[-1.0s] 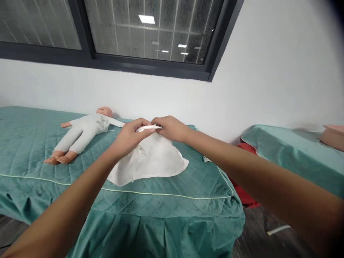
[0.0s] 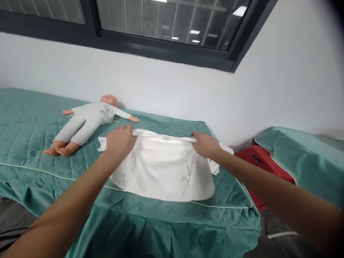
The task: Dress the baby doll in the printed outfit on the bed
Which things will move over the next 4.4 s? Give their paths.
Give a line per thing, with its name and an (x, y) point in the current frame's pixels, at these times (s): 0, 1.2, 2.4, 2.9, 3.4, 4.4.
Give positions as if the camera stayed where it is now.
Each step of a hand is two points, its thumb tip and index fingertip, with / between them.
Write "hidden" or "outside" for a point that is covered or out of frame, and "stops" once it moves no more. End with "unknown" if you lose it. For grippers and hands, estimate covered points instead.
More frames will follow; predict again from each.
white printed baby shirt: (164, 166) (163, 144) (164, 139) stops
left hand: (138, 136)/(134, 133) (160, 131)/(156, 124) (160, 126)/(156, 120) (160, 126)/(156, 122) (160, 131)/(155, 127) (160, 150)/(157, 142)
right hand: (196, 143)/(190, 137) (167, 133)/(174, 127) (169, 129)/(175, 123) (167, 130)/(171, 126) (166, 132)/(172, 128) (162, 159)/(164, 148)

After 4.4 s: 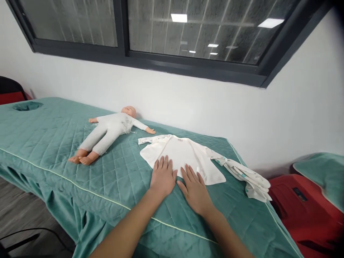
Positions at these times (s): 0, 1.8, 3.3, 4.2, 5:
left hand: (176, 170)/(173, 160) (167, 161)/(169, 161) (155, 155)/(157, 155) (155, 156)/(158, 156) (159, 158)/(162, 156)

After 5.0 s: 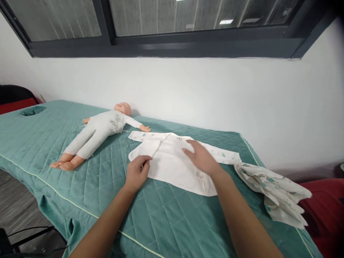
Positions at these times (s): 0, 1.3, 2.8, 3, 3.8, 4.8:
white printed baby shirt: (175, 161) (158, 159) (187, 171) (187, 171) (149, 164) (158, 159)
baby doll: (105, 125) (105, 125) (155, 142) (171, 148) (171, 153) (184, 155)
left hand: (147, 161)/(151, 159) (123, 151)/(129, 146) (140, 146)/(148, 146) (161, 149)/(167, 148) (157, 146)/(161, 143) (146, 136)/(147, 137)
right hand: (185, 148)/(186, 140) (161, 143)/(167, 136) (171, 116)/(186, 113) (185, 123)/(194, 121) (155, 133)/(154, 132) (166, 135)/(166, 133)

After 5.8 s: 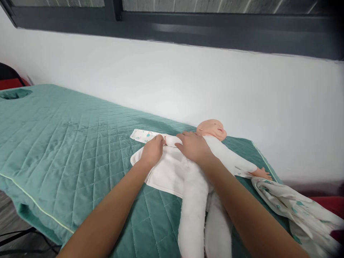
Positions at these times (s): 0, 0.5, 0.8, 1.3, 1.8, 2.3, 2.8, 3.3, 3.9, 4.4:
white printed baby shirt: (169, 168) (169, 167) (166, 168) (219, 188) (218, 191) (177, 152) (223, 190) (225, 191) stops
baby doll: (203, 172) (208, 168) (216, 166) (222, 175) (222, 175) (222, 175) (222, 175) (195, 151) (193, 149) (192, 151)
left hand: (163, 141)/(164, 144) (158, 138)/(154, 136) (161, 138)/(159, 141) (181, 131)/(178, 138) (203, 152)/(202, 155) (175, 185)/(179, 178) (209, 156)/(207, 160) (236, 169)/(236, 163) (231, 157)/(235, 156) (234, 161)/(235, 158)
right hand: (177, 142)/(178, 140) (215, 139)/(215, 134) (229, 154)/(228, 158) (218, 150)/(217, 152) (210, 154)/(209, 152) (216, 153)/(215, 153) (243, 149)/(239, 153) (263, 149)/(256, 156) (284, 157)/(274, 159) (226, 167)/(231, 166)

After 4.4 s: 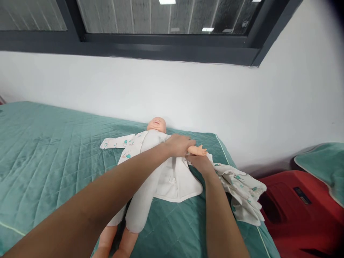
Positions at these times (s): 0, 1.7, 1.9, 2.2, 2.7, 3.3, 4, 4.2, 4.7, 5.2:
white printed baby shirt: (175, 178) hidden (176, 162) (165, 161) (155, 147) (139, 152) (129, 154) (134, 156) (133, 161) (127, 165)
baby doll: (152, 147) (149, 150) (151, 147) (150, 158) stops
left hand: (188, 151)/(189, 149) (183, 152)/(182, 153) (180, 154)/(182, 148) (161, 139)/(163, 140) (159, 134)/(162, 132) (149, 131)/(152, 128) (119, 182)/(123, 168) (120, 180)/(124, 169) (108, 179)/(112, 177) (118, 173)/(121, 166)

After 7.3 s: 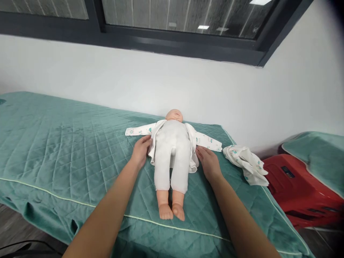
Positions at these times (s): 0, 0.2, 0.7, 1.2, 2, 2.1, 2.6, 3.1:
white printed baby shirt: (189, 143) (190, 144) (190, 138) (191, 136) (193, 139) stops
baby doll: (173, 142) (173, 142) (174, 140) (176, 135) stops
left hand: (154, 139)/(154, 136) (157, 134)/(161, 137) (160, 129)/(167, 133) (163, 125)/(168, 128) (134, 121)/(138, 120) (131, 122)/(134, 120) (125, 123)/(131, 121) (144, 132)/(144, 130)
right hand: (198, 148)/(197, 146) (195, 142)/(192, 140) (191, 139)/(186, 138) (190, 131)/(183, 132) (201, 130)/(191, 130) (201, 130)/(192, 129) (213, 133)/(210, 130) (205, 142)/(215, 139)

